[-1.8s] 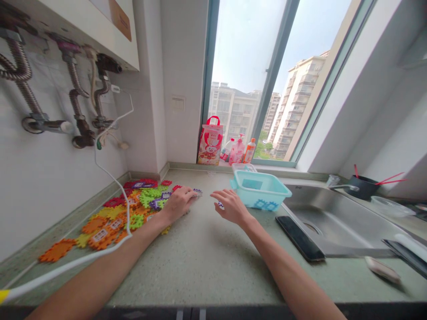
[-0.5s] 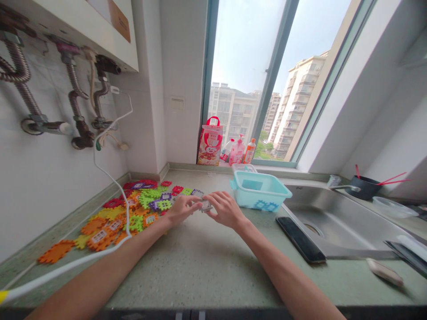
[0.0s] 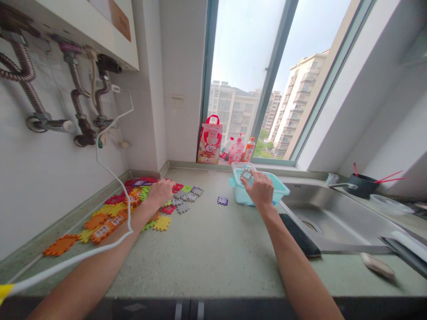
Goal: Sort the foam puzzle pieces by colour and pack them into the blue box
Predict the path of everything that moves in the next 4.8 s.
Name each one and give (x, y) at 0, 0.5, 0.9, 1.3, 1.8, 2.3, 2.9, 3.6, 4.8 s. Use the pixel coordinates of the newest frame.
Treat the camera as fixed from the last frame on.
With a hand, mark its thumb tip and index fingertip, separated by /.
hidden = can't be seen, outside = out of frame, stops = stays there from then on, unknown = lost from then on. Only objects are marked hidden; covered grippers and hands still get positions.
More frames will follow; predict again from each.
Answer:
grey foam puzzle piece: (191, 197) (191, 197) (191, 197) (201, 202) (211, 203) (215, 211) (216, 211) (241, 180) (243, 188)
grey foam puzzle piece: hidden hidden (191, 203) (199, 208) stops
grey foam puzzle piece: (176, 202) (180, 203) (188, 210) (195, 216) stops
plain grey foam puzzle piece: (183, 209) (183, 209) (190, 216) (197, 227) stops
left hand: (169, 189)/(175, 188) (175, 198)/(179, 198) (186, 205)/(186, 203) (193, 212)/(194, 210) (192, 209)/(196, 206) (195, 210)/(197, 208) (193, 207)/(195, 206) (195, 206)/(198, 206) (196, 205)/(199, 197)
right hand: (243, 178)/(251, 170) (243, 180)/(250, 178) (226, 188)/(225, 181) (209, 208)/(204, 202) (211, 207)/(209, 199) (216, 198)/(209, 191) (222, 211)/(220, 208) (241, 180)/(240, 172) (243, 182)/(245, 187)

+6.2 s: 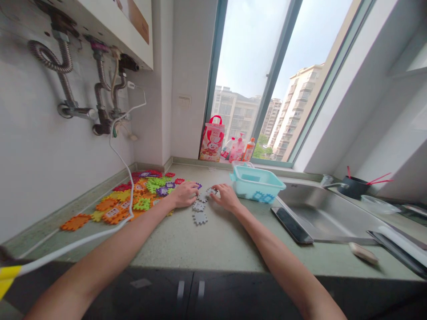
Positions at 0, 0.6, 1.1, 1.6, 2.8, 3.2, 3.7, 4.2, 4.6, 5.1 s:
grey foam puzzle piece: (199, 207) (199, 207) (199, 207) (199, 207) (199, 207) (199, 207) (205, 203) (207, 211) (224, 182) hidden
plain grey foam puzzle piece: (199, 219) (199, 219) (199, 219) (199, 219) (199, 219) (199, 219) (199, 219) (202, 215) (222, 182) hidden
right hand: (211, 195)/(211, 190) (207, 203)/(206, 199) (208, 203)/(205, 198) (208, 204)/(206, 199) (265, 180)/(269, 182) (213, 195)/(208, 192) (204, 207)/(199, 199) (205, 221)/(202, 213) (224, 187)/(221, 181) (260, 181)/(261, 182)

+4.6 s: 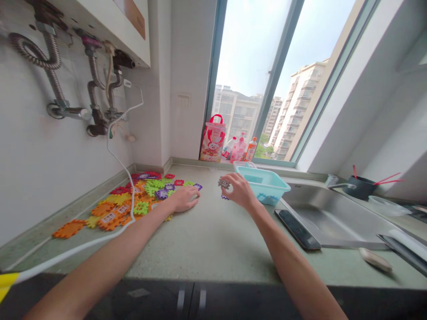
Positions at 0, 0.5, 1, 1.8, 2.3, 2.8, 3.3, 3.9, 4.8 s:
purple foam puzzle piece: (225, 196) (225, 196) (223, 195) (219, 195) (214, 195) (213, 197) (215, 197) (271, 179) hidden
purple foam puzzle piece: (197, 187) (197, 187) (197, 187) (203, 194) (209, 195) (208, 196) (213, 196) (270, 179) hidden
left hand: (197, 200)/(199, 198) (197, 200)/(199, 198) (197, 201)/(200, 198) (199, 200)/(203, 196) (198, 202)/(207, 194) (199, 202)/(206, 194) (200, 200)/(202, 193) (199, 200)/(197, 196) (157, 194)/(167, 187)
right hand: (225, 189)/(222, 182) (262, 181)/(264, 182) (224, 192)/(219, 185) (222, 199)/(218, 195) (213, 199)/(211, 193) (211, 201)/(209, 196) (214, 199)/(213, 195) (266, 179)/(268, 178) (229, 190)/(225, 191)

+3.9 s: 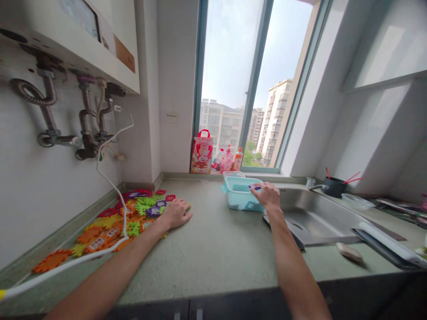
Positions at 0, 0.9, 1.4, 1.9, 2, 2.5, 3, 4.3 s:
purple foam puzzle piece: (154, 211) (154, 211) (154, 212) (180, 223) (188, 233) (189, 228) (242, 182) hidden
purple foam puzzle piece: (161, 204) (161, 204) (161, 204) (161, 204) (161, 204) (160, 205) (159, 205) (186, 228)
left hand: (191, 214)/(190, 211) (149, 213)/(159, 204) (157, 217)/(158, 210) (180, 231)/(184, 220) (186, 240)/(193, 229) (155, 206)/(163, 205) (161, 208)/(159, 208) (144, 194)/(144, 188)
right hand: (253, 187)/(254, 186) (219, 201)/(216, 203) (214, 208)/(210, 210) (209, 211)/(205, 213) (204, 215)/(202, 217) (188, 235)/(183, 229) (240, 186)/(239, 180) (189, 235)/(187, 227)

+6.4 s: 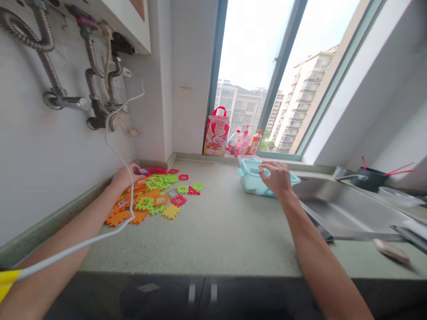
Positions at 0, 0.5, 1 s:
right hand: (262, 168)/(260, 169) (251, 171)/(248, 171) (215, 193)/(213, 194)

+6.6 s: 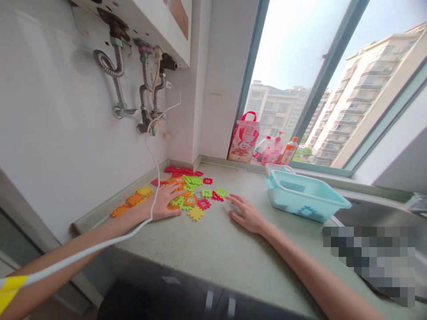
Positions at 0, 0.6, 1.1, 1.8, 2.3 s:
grey foam puzzle piece: (198, 194) (201, 190) (204, 188) (233, 213) (232, 209)
left hand: (181, 213)/(186, 192) (205, 198)/(200, 194) (206, 189)/(204, 187) (222, 212)/(230, 216) (227, 206)/(230, 191)
right hand: (231, 214)/(225, 199) (231, 213)/(224, 202) (237, 215)/(229, 206) (225, 223)/(222, 199) (227, 221)/(223, 202)

